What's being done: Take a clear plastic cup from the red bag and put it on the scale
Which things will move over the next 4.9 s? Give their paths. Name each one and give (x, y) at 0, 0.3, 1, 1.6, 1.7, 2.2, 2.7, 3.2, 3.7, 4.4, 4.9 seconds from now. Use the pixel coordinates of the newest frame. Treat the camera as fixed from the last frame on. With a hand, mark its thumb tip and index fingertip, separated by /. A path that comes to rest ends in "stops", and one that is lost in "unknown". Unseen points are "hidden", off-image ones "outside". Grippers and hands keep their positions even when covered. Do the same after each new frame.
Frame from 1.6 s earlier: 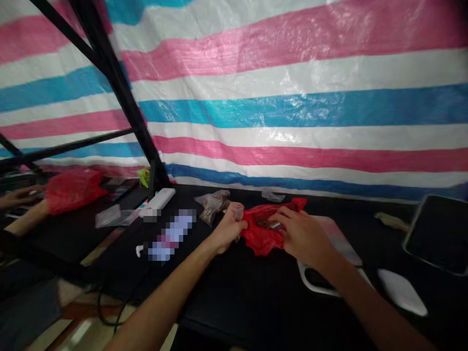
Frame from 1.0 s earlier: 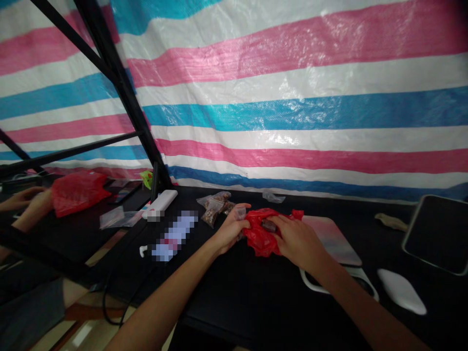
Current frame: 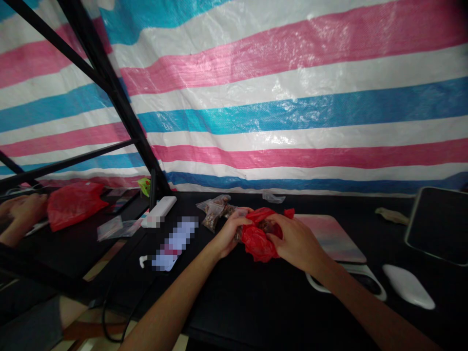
red plastic bag: (261, 236) (261, 245) (261, 245) (264, 247) (263, 246) (268, 244) (265, 240) (267, 243) (267, 243) (268, 243) (262, 233)
small clear plastic cup: (268, 227) (265, 222) (258, 228) (278, 226) (276, 227) (275, 233) (271, 232) (267, 219) (266, 215) (276, 234) (269, 231)
small clear zip pouch: (241, 222) (244, 218) (252, 231) (253, 230) (251, 230) (257, 230) (253, 227) (252, 227) (253, 226) (252, 230) (241, 219)
left hand: (253, 223)/(254, 214) (249, 223)/(249, 209) (261, 237)/(265, 227) (263, 251)/(254, 234) (257, 248)/(255, 233) (269, 244)/(260, 229) (259, 236)/(255, 227) (261, 232)/(261, 226) (263, 228)/(261, 224) (259, 251)/(255, 229) (250, 221)/(240, 214)
right hand: (271, 233)/(263, 225) (268, 226)/(261, 215) (263, 233)/(250, 221) (289, 230)/(273, 226) (289, 232)/(274, 229) (285, 234)/(272, 232) (278, 239)/(266, 236) (273, 223)/(264, 214) (275, 219)/(265, 209) (283, 238)/(274, 233) (275, 236)/(267, 231)

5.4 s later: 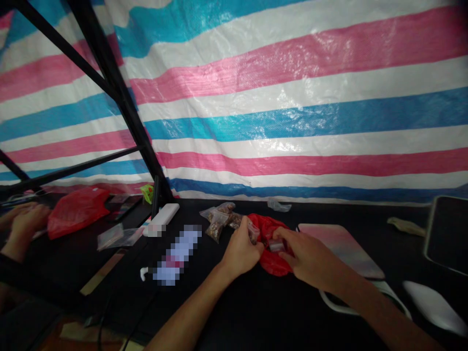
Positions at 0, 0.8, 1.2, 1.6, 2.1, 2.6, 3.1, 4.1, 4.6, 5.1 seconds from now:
small clear plastic cup: (276, 245) (272, 234) (271, 249) (272, 248) (277, 254) (282, 238) (281, 236) (276, 239) (282, 235) (279, 245)
small clear zip pouch: (252, 231) (247, 227) (246, 227) (245, 226) (242, 225) (246, 227) (242, 227) (247, 228) (244, 226) (249, 231)
left hand: (258, 245)/(256, 232) (255, 233)/(248, 225) (254, 238)/(249, 226) (257, 232)/(248, 223) (252, 229)/(247, 222) (253, 235)/(249, 227) (256, 233)/(248, 227) (263, 239)/(253, 226) (258, 232)/(248, 223) (266, 237)/(254, 226)
right hand: (288, 251)/(278, 250) (273, 241)/(271, 235) (279, 254)/(271, 249) (275, 253)/(265, 241) (280, 261)/(270, 252) (288, 246)/(276, 234) (285, 240)/(275, 229) (277, 243)/(272, 235) (288, 241)/(278, 232) (282, 250)/(274, 245)

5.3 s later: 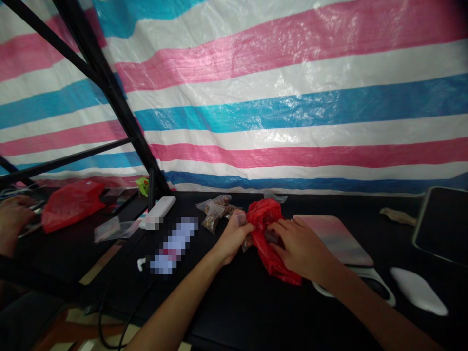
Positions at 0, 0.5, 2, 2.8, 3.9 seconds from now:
small clear plastic cup: (272, 236) (278, 224) (269, 234) stops
small clear zip pouch: (243, 224) (244, 219) (283, 212) (322, 235) (318, 231)
left hand: (259, 224)/(249, 218) (255, 221)/(250, 217) (266, 229)/(269, 213) (243, 211)/(250, 216) (246, 214)/(252, 218)
right hand: (273, 241)/(269, 237) (276, 224)/(273, 220) (282, 218)/(278, 205) (358, 216)/(345, 215) (315, 235)/(306, 221)

